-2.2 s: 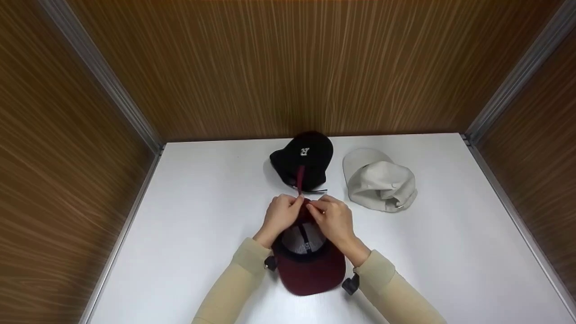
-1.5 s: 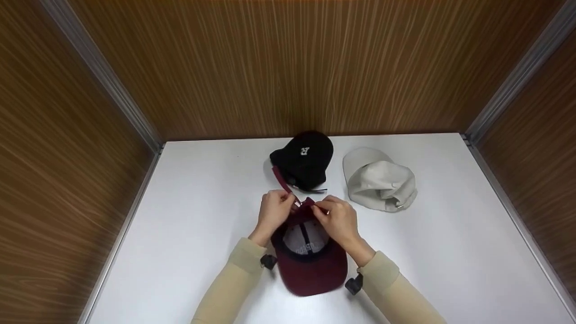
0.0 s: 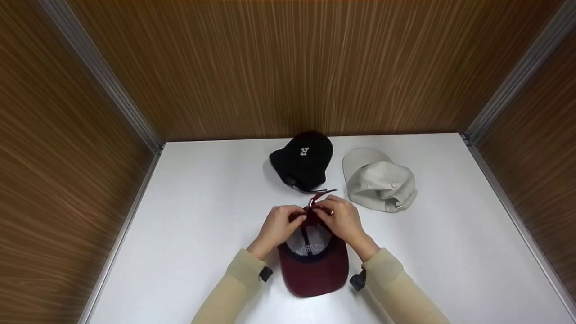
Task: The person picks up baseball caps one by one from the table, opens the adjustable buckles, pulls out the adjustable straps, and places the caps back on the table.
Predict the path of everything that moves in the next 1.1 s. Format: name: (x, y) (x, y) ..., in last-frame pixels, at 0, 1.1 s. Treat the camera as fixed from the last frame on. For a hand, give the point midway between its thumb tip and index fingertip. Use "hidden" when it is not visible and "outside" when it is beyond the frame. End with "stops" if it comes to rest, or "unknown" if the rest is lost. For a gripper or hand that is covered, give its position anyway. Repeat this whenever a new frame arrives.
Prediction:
left hand: (311, 213) (297, 209)
right hand: (319, 206) (333, 197)

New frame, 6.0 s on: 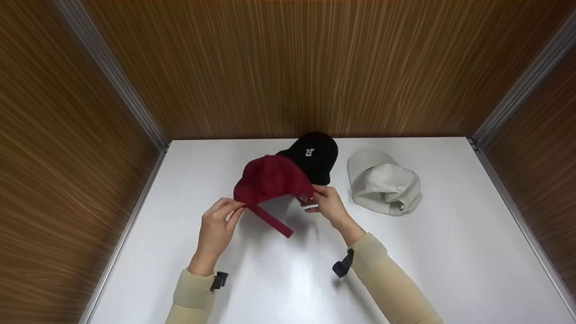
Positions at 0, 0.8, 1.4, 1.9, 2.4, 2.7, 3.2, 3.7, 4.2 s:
maroon baseball cap: (273, 179) (269, 199) (267, 205) (267, 205) (268, 205) (264, 204) (250, 195) (243, 179) (238, 168)
left hand: (250, 204) (246, 219) (246, 230) (248, 206) (269, 208) (267, 216) (253, 204) (243, 185) (235, 174)
right hand: (311, 188) (307, 199) (302, 206) (300, 210) (295, 215) (290, 216) (280, 209) (286, 207) (288, 207)

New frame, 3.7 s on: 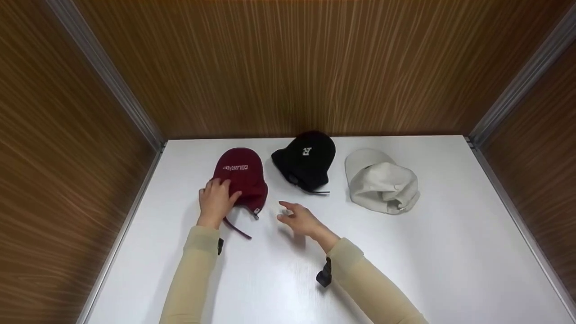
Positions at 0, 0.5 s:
maroon baseball cap: (239, 179) (235, 168)
left hand: (240, 184) (232, 174)

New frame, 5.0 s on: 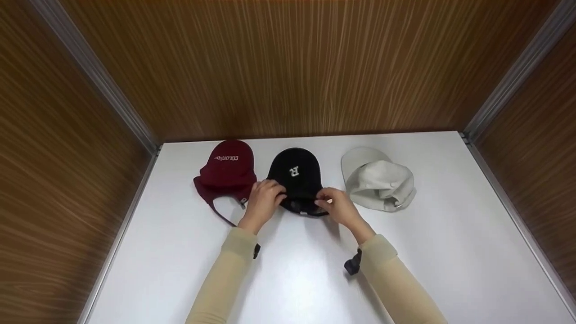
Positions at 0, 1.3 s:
black baseball cap: (295, 181) (305, 202)
right hand: (321, 199) (332, 193)

